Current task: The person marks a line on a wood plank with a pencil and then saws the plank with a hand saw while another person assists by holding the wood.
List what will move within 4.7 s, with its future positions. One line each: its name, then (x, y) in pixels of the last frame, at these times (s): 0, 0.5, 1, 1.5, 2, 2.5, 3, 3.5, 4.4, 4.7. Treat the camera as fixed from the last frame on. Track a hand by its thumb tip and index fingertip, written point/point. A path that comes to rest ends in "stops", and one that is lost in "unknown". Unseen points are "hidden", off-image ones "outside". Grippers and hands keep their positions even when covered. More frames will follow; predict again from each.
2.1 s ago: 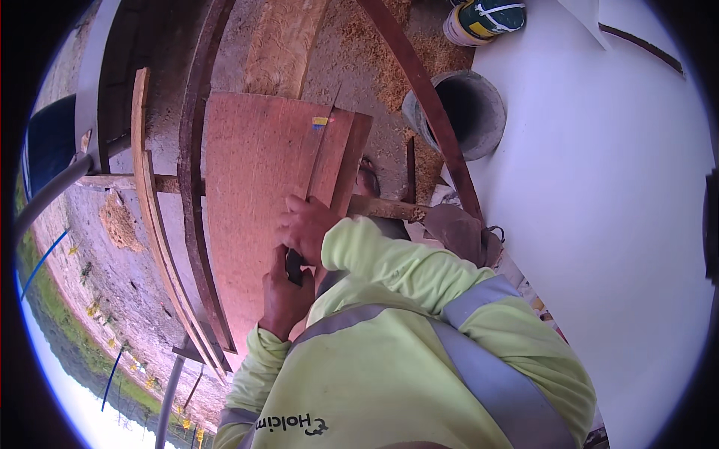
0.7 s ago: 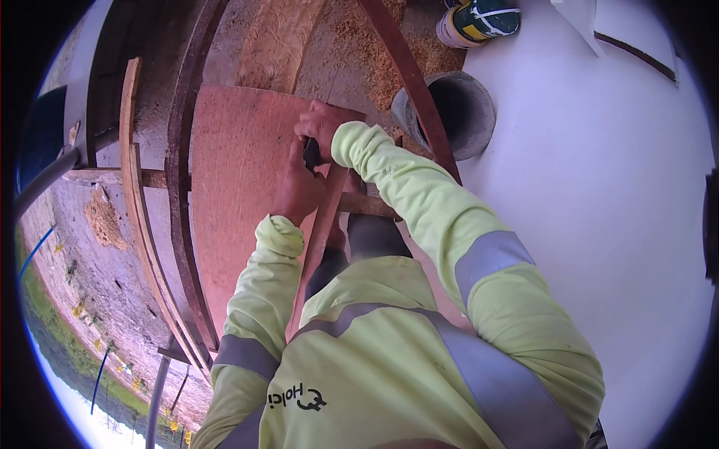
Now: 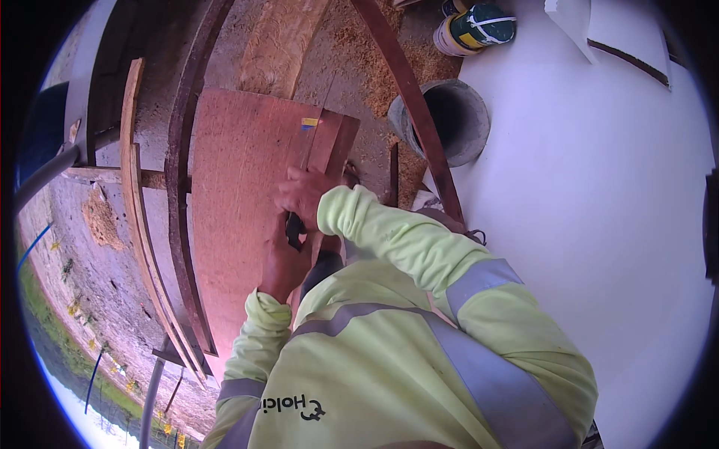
hand saw with black handle: (308, 164) (310, 137) (291, 183) (288, 134) (288, 137) (287, 175) (281, 218) (284, 211) (296, 112) (278, 223)
left hand: (310, 239)/(297, 213) (312, 204)/(298, 174) (304, 271)/(276, 234) (293, 188)/(281, 159) (290, 207)/(279, 178) (280, 250)/(267, 219) (280, 287)/(265, 257) (287, 283)/(270, 256) (295, 165)/(287, 138) (284, 295)/(266, 272)
right hand: (301, 222)/(291, 211) (303, 187)/(298, 173) (289, 249)/(278, 234) (290, 177)/(282, 157) (288, 190)/(280, 171) (277, 233)/(268, 217) (271, 265)/(267, 255) (272, 261)/(265, 249) (290, 145)/(287, 131) (266, 271)/(264, 263)

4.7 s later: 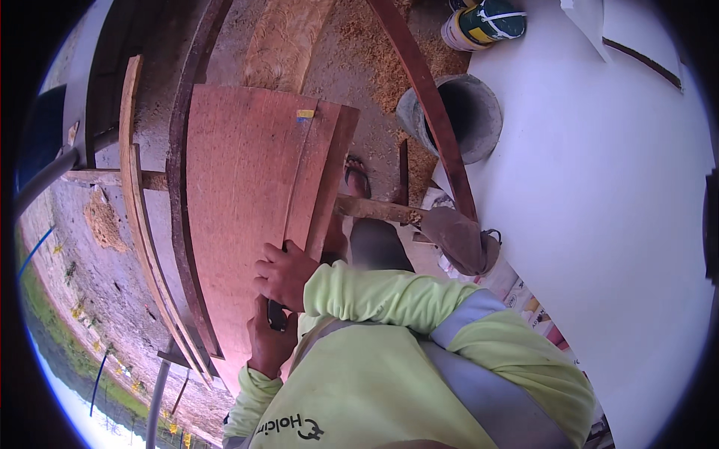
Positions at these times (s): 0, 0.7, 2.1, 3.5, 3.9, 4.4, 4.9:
hand saw with black handle: (285, 228) (295, 182) (294, 146) (291, 176) (303, 104) (303, 106) (301, 129)
left hand: (294, 303)/(274, 280) (293, 258)/(275, 230) (298, 211)/(286, 182) (284, 260)/(277, 240) (305, 153)/(297, 151) (304, 156)/(296, 155) (298, 195)/(293, 190)
right hand: (274, 279)/(272, 271) (279, 235)/(273, 224) (292, 189)/(285, 173) (334, 108)/(339, 105) (326, 107)/(329, 104) (327, 110)/(330, 105) (331, 105)/(335, 101)

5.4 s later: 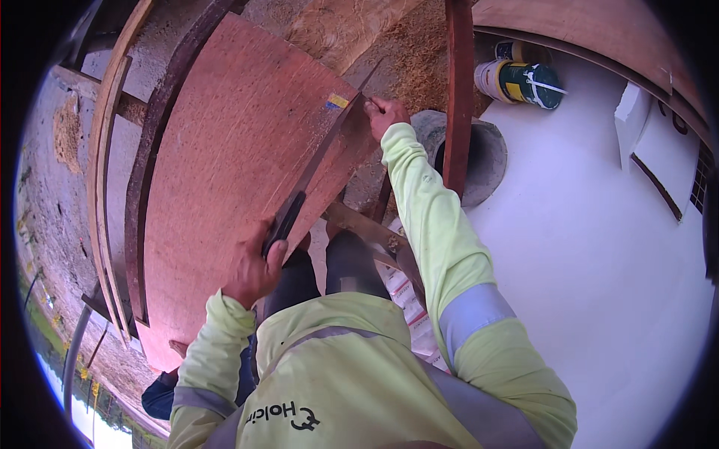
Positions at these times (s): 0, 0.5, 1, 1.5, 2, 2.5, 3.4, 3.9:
hand saw with black handle: (318, 157) (298, 196) (291, 208) (289, 210) (293, 206) (344, 114) (338, 118) (345, 106)
left hand: (285, 236)/(275, 219) (270, 275)/(261, 256) (262, 290)/(254, 270) (258, 290)/(251, 269) (266, 286)/(258, 266) (330, 161)/(320, 135) (312, 185)/(308, 148) (321, 163)/(315, 128)
right hand: (366, 103)/(368, 99) (368, 102)/(371, 100) (371, 103)/(376, 101) (368, 103)/(372, 105) (369, 102)/(373, 105) (363, 109)/(376, 97) (352, 129)/(363, 104) (342, 176)/(345, 118)

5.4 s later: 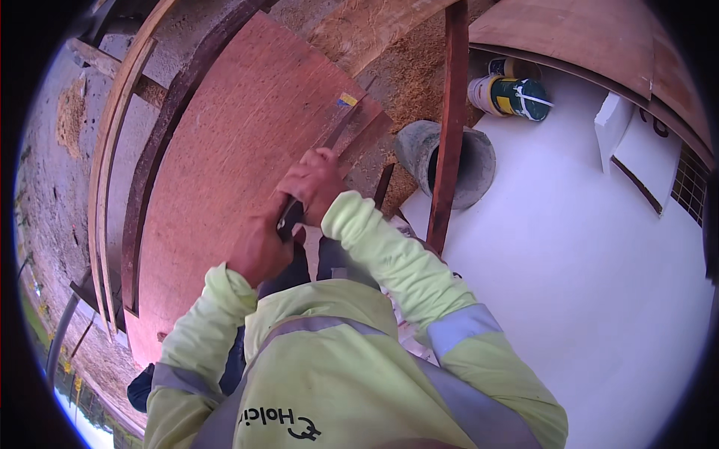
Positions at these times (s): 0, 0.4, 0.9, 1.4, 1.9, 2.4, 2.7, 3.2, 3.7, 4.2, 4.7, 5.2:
hand saw with black handle: (324, 154) (317, 169) (321, 151) (339, 124) (338, 124) (333, 125) (301, 190) (310, 168) (326, 133) (339, 122) (340, 117) (328, 124)
left hand: (292, 227)/(291, 191) (291, 257)/(287, 219) (298, 228)/(293, 197) (317, 188)/(311, 164) (322, 186)/(315, 160) (312, 191)/(309, 167) (271, 268)/(270, 235) (283, 241)/(280, 211) (305, 207)/(298, 184) (314, 186)/(311, 163) (323, 182)/(314, 160) (308, 187)/(303, 165)
right hand: (289, 201)/(288, 189) (291, 228)/(281, 216) (292, 207)/(291, 190) (311, 170)/(309, 157) (317, 163)/(312, 148) (305, 174)/(305, 158) (272, 243)/(264, 231) (281, 219)/(275, 207) (296, 189)/(295, 175) (309, 169)/(308, 152) (311, 166)/(311, 152) (304, 169)/(301, 154)

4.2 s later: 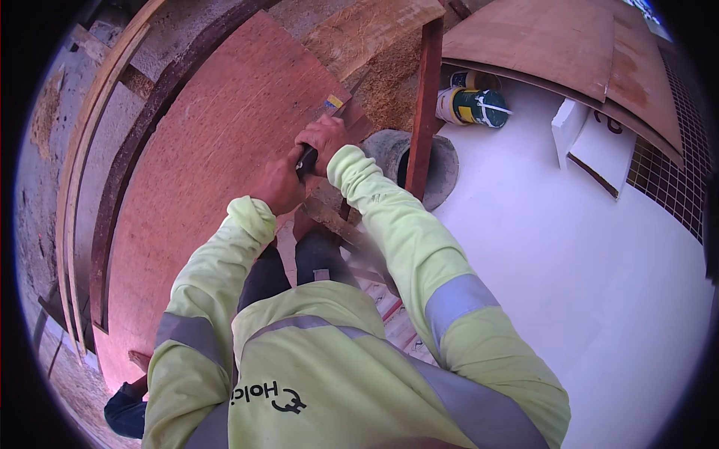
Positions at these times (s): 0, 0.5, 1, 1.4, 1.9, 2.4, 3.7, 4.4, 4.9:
hand saw with black handle: (328, 121) (330, 117) (318, 123) (286, 198) (296, 179) (308, 154) (277, 191) (287, 161) (274, 202)
left hand: (303, 182)/(300, 159) (311, 178)/(303, 157) (297, 182)/(292, 161) (261, 287)/(251, 249) (266, 268)/(258, 233) (278, 231)/(274, 199) (241, 276)/(242, 240) (258, 236)/(256, 204) (240, 281)/(236, 245)
right hand: (295, 166)/(296, 149) (297, 163)/(300, 149) (292, 165)/(291, 150) (263, 257)/(252, 245) (265, 239)/(258, 226) (277, 211)/(273, 197) (246, 257)/(243, 242) (259, 224)/(255, 210) (239, 264)/(238, 251)

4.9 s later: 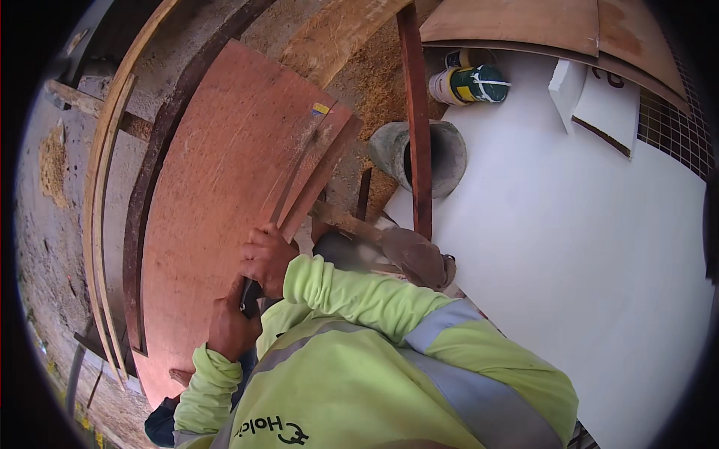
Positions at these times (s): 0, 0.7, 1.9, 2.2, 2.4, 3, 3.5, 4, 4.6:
hand saw with black handle: (276, 214) (298, 137) (309, 132) (280, 217) (301, 142) (299, 143) (300, 143) (290, 175) (293, 155)
left hand: (255, 293)/(247, 260) (291, 208)/(281, 187) (299, 186)/(291, 163) (269, 303)/(254, 262) (290, 213)/(283, 186) (290, 208)/(286, 182) (290, 213)/(282, 190) (278, 246)/(270, 222) (283, 219)/(279, 194)
right hand: (254, 277)/(250, 265) (282, 194)/(279, 182) (286, 168)/(286, 155) (264, 273)/(257, 261) (280, 195)/(282, 183) (279, 188)/(279, 177) (280, 194)/(275, 179) (270, 225)/(264, 211) (276, 203)/(274, 188)

